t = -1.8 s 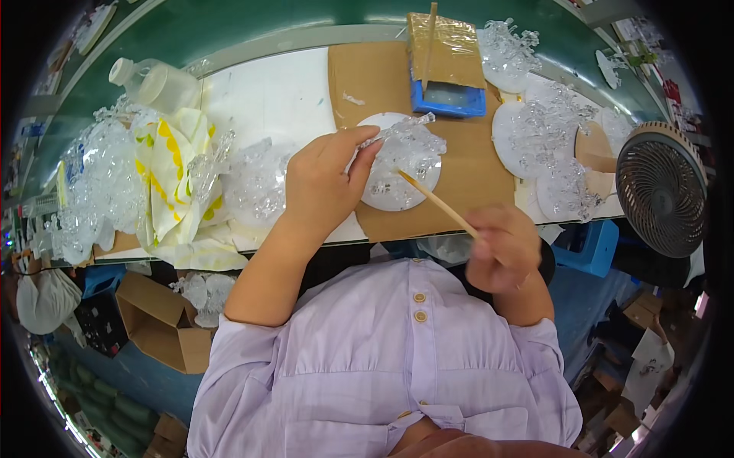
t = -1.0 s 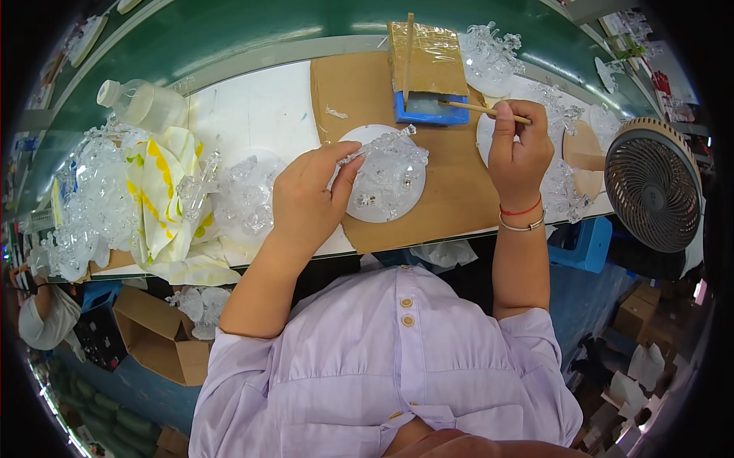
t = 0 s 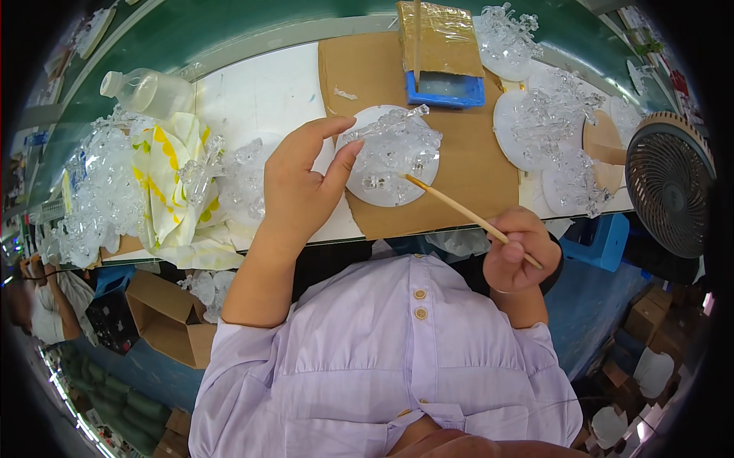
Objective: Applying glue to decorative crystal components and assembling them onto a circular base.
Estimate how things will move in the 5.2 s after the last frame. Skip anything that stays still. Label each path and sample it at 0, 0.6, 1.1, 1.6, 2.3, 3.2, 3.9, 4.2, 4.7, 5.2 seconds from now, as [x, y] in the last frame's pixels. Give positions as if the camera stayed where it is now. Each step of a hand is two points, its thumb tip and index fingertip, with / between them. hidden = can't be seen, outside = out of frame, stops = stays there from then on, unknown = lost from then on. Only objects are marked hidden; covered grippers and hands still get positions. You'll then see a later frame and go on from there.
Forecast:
wooden glue brush: [471, 216] [397, 193] [403, 159] [432, 148] [455, 168] [479, 149] [478, 158] [483, 167] [485, 174] [492, 197]
right hand: [511, 248]/[518, 235] [409, 221]/[419, 222] [403, 161]/[416, 158] [433, 142]/[446, 143] [472, 169]/[478, 168] [491, 150]/[495, 145] [484, 166]/[493, 161] [490, 178]/[498, 173] [496, 187]/[502, 181] [497, 209]/[505, 206]

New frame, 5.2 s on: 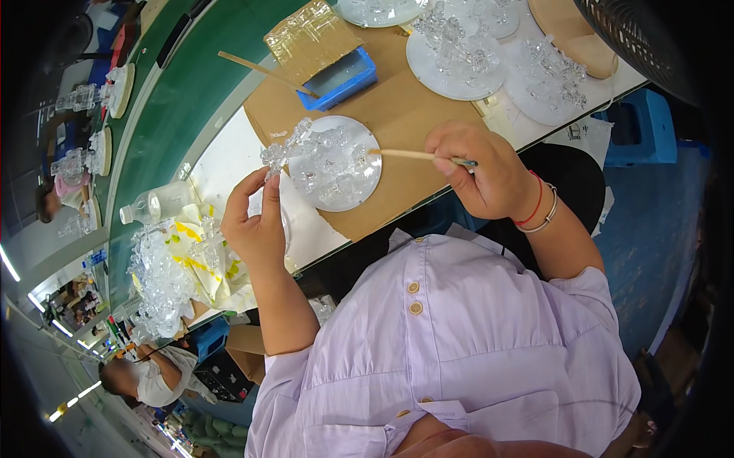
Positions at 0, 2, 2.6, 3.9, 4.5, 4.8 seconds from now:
wooden glue brush: [421, 156] [415, 187] [420, 170] [403, 152] [406, 153] [402, 170]
crystal ornament on round white base: [330, 161] [332, 176] [330, 175] [328, 168] stops
left hand: [275, 178]/[262, 170] [287, 195]/[265, 181] [280, 186]/[269, 162] [282, 190]/[265, 165] [278, 187]/[263, 163] [278, 185]/[263, 164]
right hand: [438, 164]/[439, 158] [434, 185]/[433, 181] [444, 175]/[443, 170] [419, 144]/[424, 138] [417, 148]/[422, 142] [412, 162]/[416, 159]

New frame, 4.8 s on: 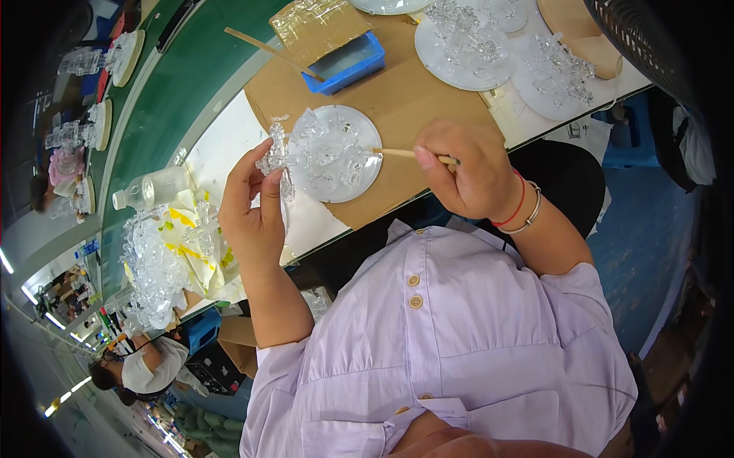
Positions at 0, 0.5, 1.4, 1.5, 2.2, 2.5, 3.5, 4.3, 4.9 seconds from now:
wooden glue brush: [412, 155] [416, 164] [427, 159] [426, 157] [398, 115] [422, 148] [421, 183] [431, 185] [378, 45]
crystal ornament on round white base: [330, 153] [333, 155] [336, 156] [336, 156] [339, 155] [337, 155] [336, 159] [338, 174] [319, 159]
left hand: [279, 168]/[264, 146] [282, 169]/[265, 148] [292, 174]/[271, 154] [293, 174]/[272, 153] [292, 174]/[272, 155] [291, 173]/[271, 154] [302, 180]/[276, 167] [325, 199]/[294, 187] [318, 185]/[301, 176]
right hand: [422, 147]/[426, 144] [426, 158]/[432, 157] [437, 153]/[442, 150] [438, 153]/[442, 150] [406, 115]/[412, 107] [436, 145]/[438, 141] [433, 184]/[437, 186] [446, 184]/[449, 184] [385, 37]/[396, 28]

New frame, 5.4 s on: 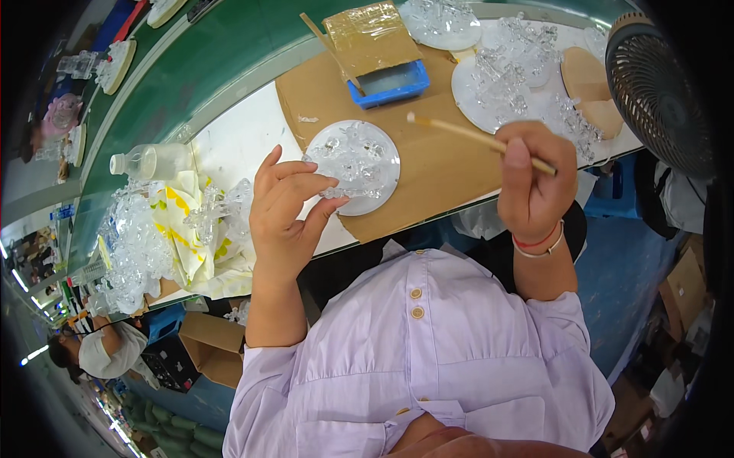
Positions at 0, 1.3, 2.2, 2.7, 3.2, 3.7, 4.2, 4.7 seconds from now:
wooden glue brush: [482, 137] [441, 177] [435, 209] [443, 189] [445, 197] [484, 112] [446, 68] [453, 163]
crystal ornament on round white base: [353, 167] [361, 171] [363, 180] [363, 182] [364, 184] [363, 166] [370, 165] [377, 170]
left hand: [343, 198]/[334, 185] [348, 196]/[339, 186] [362, 196]/[344, 190] [359, 201]/[345, 186] [351, 206]/[357, 186] [367, 186]/[367, 166] [381, 176]/[374, 146] [375, 176]/[377, 148]
right hand: [506, 144]/[510, 139] [453, 178]/[458, 175] [446, 211]/[450, 210] [455, 189]/[460, 185] [456, 196]/[462, 196] [507, 109]/[511, 114] [450, 59]/[463, 60] [468, 158]/[472, 154]

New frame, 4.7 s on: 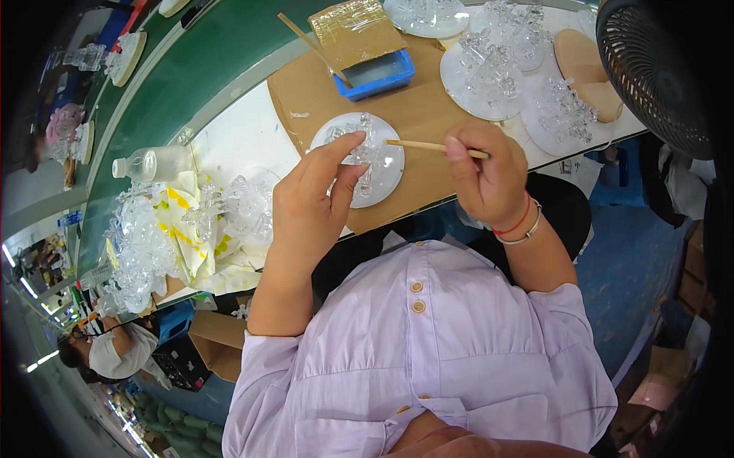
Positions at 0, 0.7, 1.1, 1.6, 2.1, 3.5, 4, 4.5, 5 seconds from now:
wooden glue brush: [436, 148] [429, 137] [435, 144] [433, 155] [433, 149] [419, 56] [446, 165] [427, 181] [437, 158]
right hand: [452, 141]/[455, 137] [442, 131]/[447, 127] [445, 137]/[451, 136] [445, 151]/[450, 148] [444, 149]/[449, 146] [423, 49]/[433, 42] [466, 161]/[470, 154] [438, 177]/[444, 174] [449, 156]/[456, 153]

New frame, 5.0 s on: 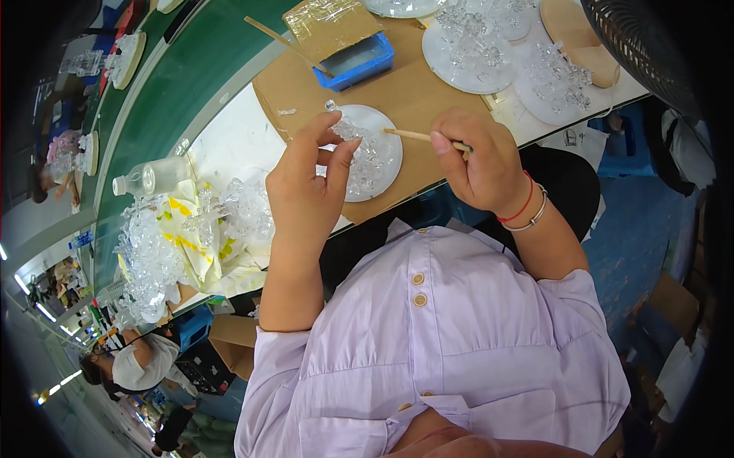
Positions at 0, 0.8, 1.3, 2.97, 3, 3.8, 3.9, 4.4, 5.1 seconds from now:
wooden glue brush: [425, 137] [425, 189] [436, 154] [426, 187] [426, 189] [476, 131] [470, 122] [463, 112] [457, 121]
crystal ornament on round white base: [361, 151] [362, 155] [363, 154] [359, 153] [359, 155] [159, 88] [180, 41] outside outside
left hand: [354, 143]/[337, 116] [358, 143]/[337, 116] [361, 144]/[335, 117] [346, 137]/[334, 108] [346, 136]/[336, 106] [149, 73]/[138, 74] [173, 26]/[161, 30] outside [202, 215]/[195, 208]
right hand: [438, 135]/[443, 130] [437, 185]/[438, 183] [450, 151]/[454, 146] [438, 184]/[439, 180] [438, 187]/[438, 183] [562, 237]/[567, 205] [553, 230]/[554, 199] [517, 203]/[518, 175] [511, 202]/[505, 166]

